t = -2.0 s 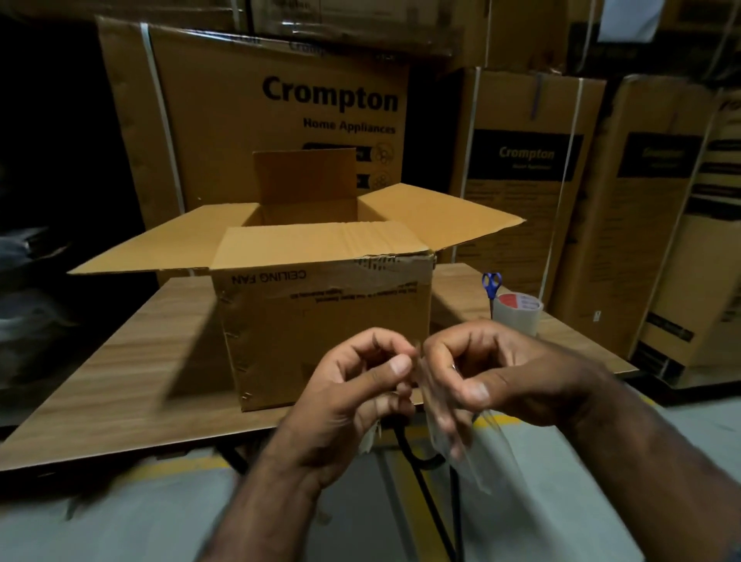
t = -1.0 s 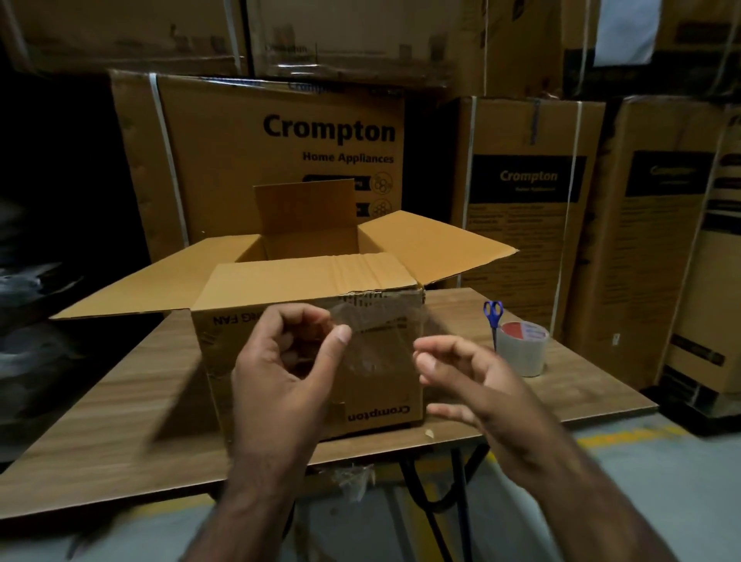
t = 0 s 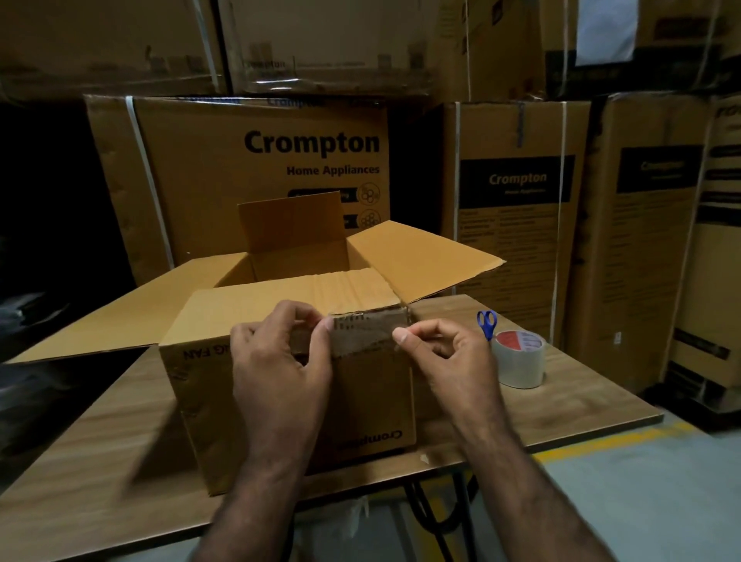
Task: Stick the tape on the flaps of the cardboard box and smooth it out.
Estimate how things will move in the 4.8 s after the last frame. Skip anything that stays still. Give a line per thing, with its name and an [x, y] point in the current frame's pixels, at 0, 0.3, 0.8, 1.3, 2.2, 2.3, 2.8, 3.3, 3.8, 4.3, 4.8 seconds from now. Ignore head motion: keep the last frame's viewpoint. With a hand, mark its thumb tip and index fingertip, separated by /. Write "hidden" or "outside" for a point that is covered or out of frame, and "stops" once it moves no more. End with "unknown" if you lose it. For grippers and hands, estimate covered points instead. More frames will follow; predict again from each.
left hand: [329, 322]/[316, 317] [325, 318]/[308, 313] [325, 321]/[307, 313] [315, 320]/[300, 314] [357, 323]/[305, 292] [354, 322]/[301, 298] [314, 322]/[307, 240] [324, 318]/[330, 285] [330, 323]/[340, 289] [329, 323]/[340, 281] [322, 327]/[335, 283]
right hand: [398, 336]/[406, 334] [400, 333]/[404, 333] [401, 320]/[409, 337] [399, 320]/[408, 332] [403, 312]/[416, 302] [404, 313]/[414, 305] [403, 317]/[412, 307] [400, 314]/[410, 306] [396, 308]/[408, 314] [389, 300]/[409, 312] [381, 334]/[385, 301]

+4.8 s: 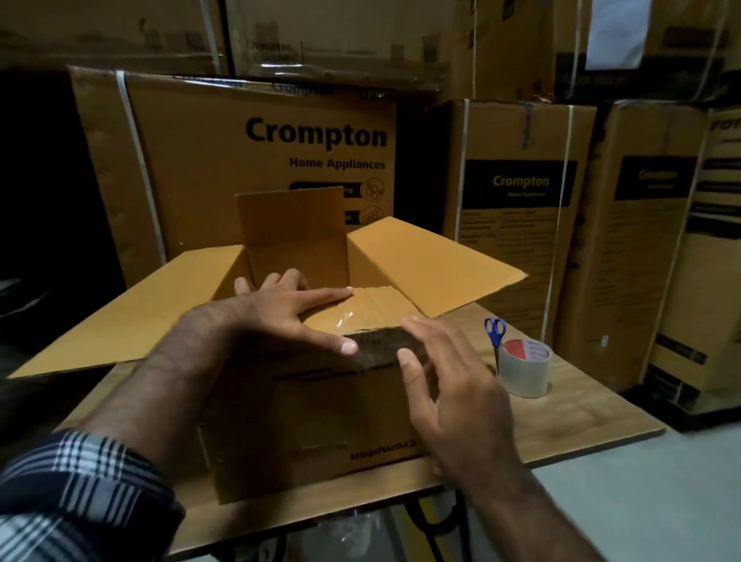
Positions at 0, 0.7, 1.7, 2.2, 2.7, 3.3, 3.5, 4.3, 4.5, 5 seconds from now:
strip of clear tape: [375, 340] hidden [383, 340] [381, 343] [384, 339] [382, 345] [384, 342] [396, 326] [388, 339] [389, 338]
left hand: [348, 345]/[349, 290] [349, 284]/[344, 292] [357, 340]/[350, 326] [362, 337]/[353, 329] [354, 343]/[345, 324] [355, 342]/[350, 331] [352, 342]/[346, 331] [344, 346]/[343, 328] [344, 342]/[345, 328] [355, 346]/[343, 334]
right hand: [409, 354]/[412, 317] [307, 339]/[306, 323] [435, 314]/[418, 328] [403, 325]/[400, 315] [417, 330]/[419, 297] [405, 330]/[402, 311] [422, 328]/[419, 308] [359, 331]/[352, 347] [349, 386]/[341, 410] [391, 367]/[376, 383]

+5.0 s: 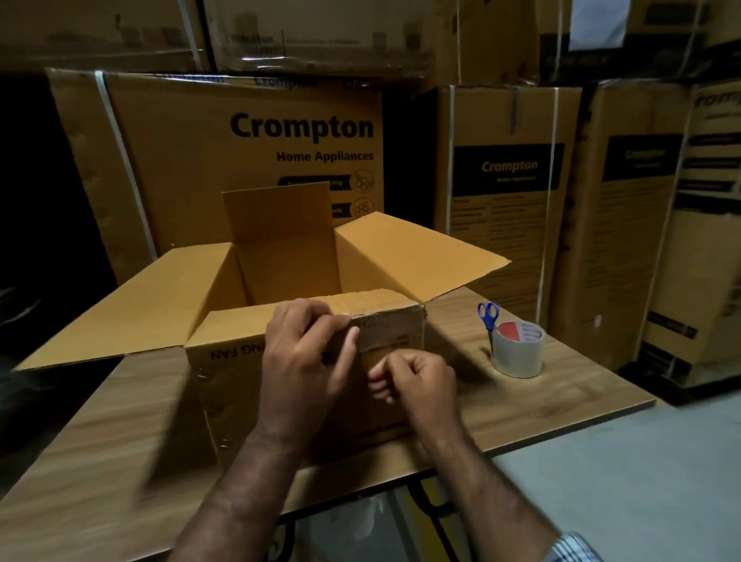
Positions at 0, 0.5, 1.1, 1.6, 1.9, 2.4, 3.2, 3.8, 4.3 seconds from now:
strip of clear tape: [383, 324] [380, 325] [388, 322] [386, 324] [373, 328] [379, 324] [367, 327] [373, 325] [366, 314]
left hand: [350, 334]/[338, 323] [348, 326]/[335, 323] [346, 335]/[338, 327] [347, 330]/[337, 325] [345, 329]/[337, 323] [337, 334]/[333, 319] [320, 353]/[317, 320] [356, 376]/[349, 319] [212, 252]/[195, 260]
right hand: [388, 353]/[373, 369] [402, 312]/[402, 296] [412, 372]/[421, 354] [392, 353]/[423, 312] [361, 355]/[393, 298] [375, 385]/[401, 325] [409, 324]/[402, 295] [398, 339]/[391, 300] [395, 246]/[394, 247]

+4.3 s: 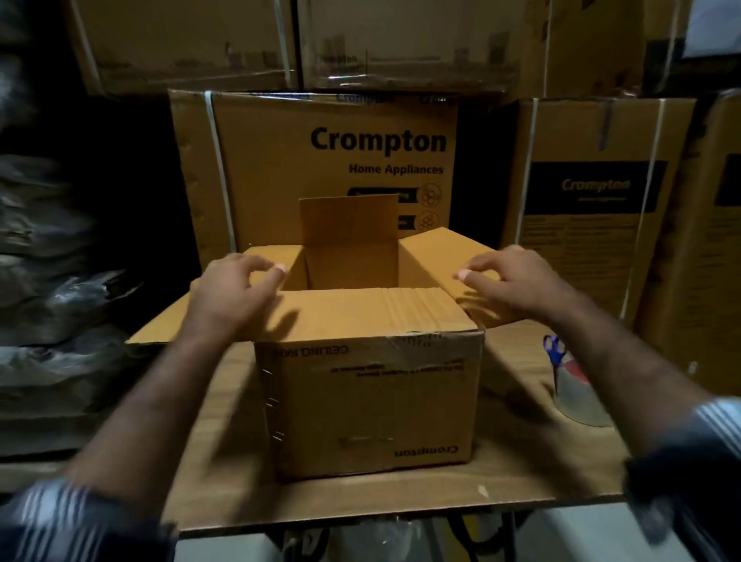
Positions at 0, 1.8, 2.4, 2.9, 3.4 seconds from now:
left hand: [285, 262]/[270, 267] [219, 337]/[214, 321] [255, 302]/[243, 306] [390, 351]/[386, 333] [378, 344]/[372, 336]
right hand: [458, 270]/[457, 269] [496, 320]/[510, 296] [441, 309]/[454, 308] [405, 342]/[409, 331] [466, 338]/[470, 325]

